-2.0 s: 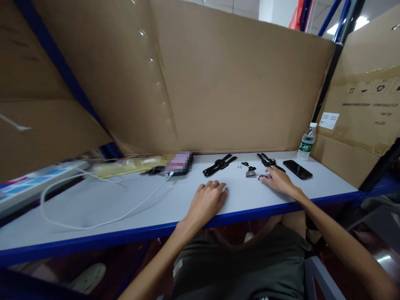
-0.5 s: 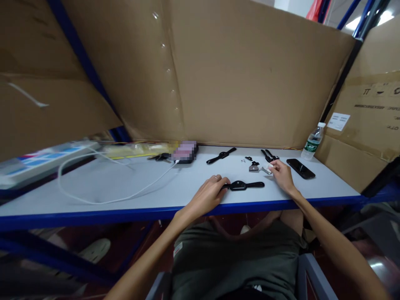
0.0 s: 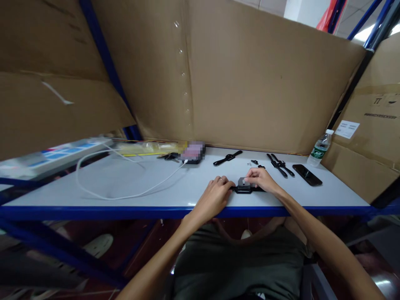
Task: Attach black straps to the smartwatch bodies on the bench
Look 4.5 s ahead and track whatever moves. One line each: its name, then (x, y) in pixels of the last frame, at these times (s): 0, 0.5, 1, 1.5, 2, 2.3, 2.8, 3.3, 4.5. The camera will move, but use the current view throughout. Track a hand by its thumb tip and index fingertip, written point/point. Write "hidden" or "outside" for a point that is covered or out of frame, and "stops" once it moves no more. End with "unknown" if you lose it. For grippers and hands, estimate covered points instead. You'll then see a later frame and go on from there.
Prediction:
right hand: (244, 180)/(247, 180) (244, 184)/(247, 185) (246, 185)/(246, 187) (273, 158)/(271, 160) (258, 171)/(257, 166) (258, 173)/(260, 170) (261, 170)/(261, 170) (264, 161)/(264, 163) (276, 170)/(275, 172)

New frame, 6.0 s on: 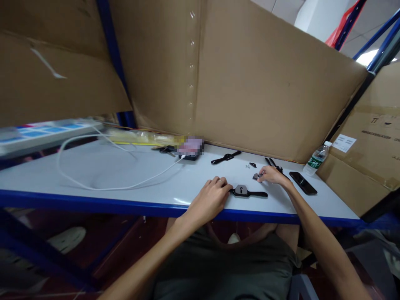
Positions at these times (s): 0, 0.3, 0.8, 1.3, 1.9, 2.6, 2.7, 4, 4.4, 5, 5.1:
square metal watch plate: (256, 177) (256, 175) (245, 179) (245, 178) (246, 180) (246, 180) (246, 180) (241, 186) (241, 190) stops
left hand: (226, 192)/(232, 190) (226, 191)/(231, 190) (226, 192)/(232, 190) (226, 192)/(232, 190) (225, 192)/(232, 190) (225, 192)/(231, 190) (225, 192)/(231, 190) (232, 196)/(231, 192) stops
right hand: (259, 181)/(259, 176) (258, 179)/(258, 173) (244, 178)/(246, 175) (244, 178)/(247, 175) (244, 179)/(246, 176) (244, 179)/(245, 177) (244, 179)/(245, 177) (242, 181)/(244, 181) (245, 188)/(241, 187) stops

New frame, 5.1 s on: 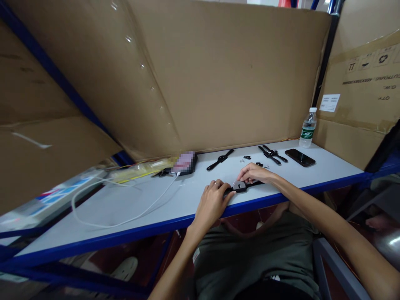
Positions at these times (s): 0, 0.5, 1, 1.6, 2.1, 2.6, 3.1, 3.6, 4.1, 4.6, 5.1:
square metal watch plate: (236, 184) (236, 185) (236, 185) (236, 185) (235, 185) (237, 185) (236, 175) (259, 156) stops
right hand: (240, 182)/(238, 181) (238, 187)/(238, 183) (237, 185)/(237, 183) (239, 185)/(238, 184) (240, 183)/(241, 184) (242, 184)/(240, 183) (239, 172)/(239, 170) (261, 153)/(260, 153) (263, 164)/(268, 163) (260, 173)/(263, 169) (258, 165)/(260, 162)

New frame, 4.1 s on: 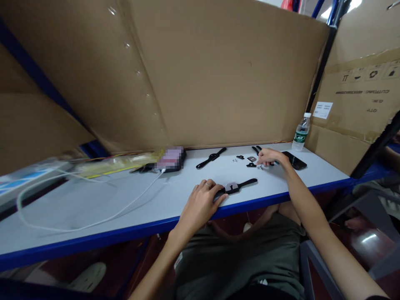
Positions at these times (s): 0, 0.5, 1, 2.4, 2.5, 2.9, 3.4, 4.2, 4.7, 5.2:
small black clip piece: (251, 165) (251, 165) (250, 165) (230, 184) stops
tiny silver screw: hidden hidden hidden hidden hidden hidden hidden hidden (256, 172) (257, 160)
right hand: (257, 165)/(261, 164) (253, 174)/(256, 169) (251, 165)/(254, 163) (232, 183)/(234, 182) (232, 184)/(234, 183) (239, 193)/(228, 179) (235, 192)/(228, 182) (259, 169)/(255, 171) (258, 170)/(255, 171) (259, 162)/(256, 155)

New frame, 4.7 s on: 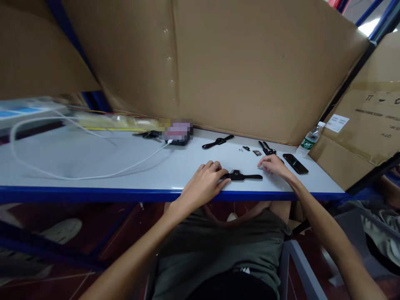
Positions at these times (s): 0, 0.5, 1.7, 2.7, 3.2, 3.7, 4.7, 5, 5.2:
tiny silver screw: (259, 167) (263, 156) (260, 155) (241, 169) (236, 171) stops
right hand: (262, 166)/(258, 167) (264, 158)/(263, 152) (265, 155)/(265, 152) (240, 170)/(242, 169) (237, 171)/(239, 171) (234, 172)/(236, 171) stops

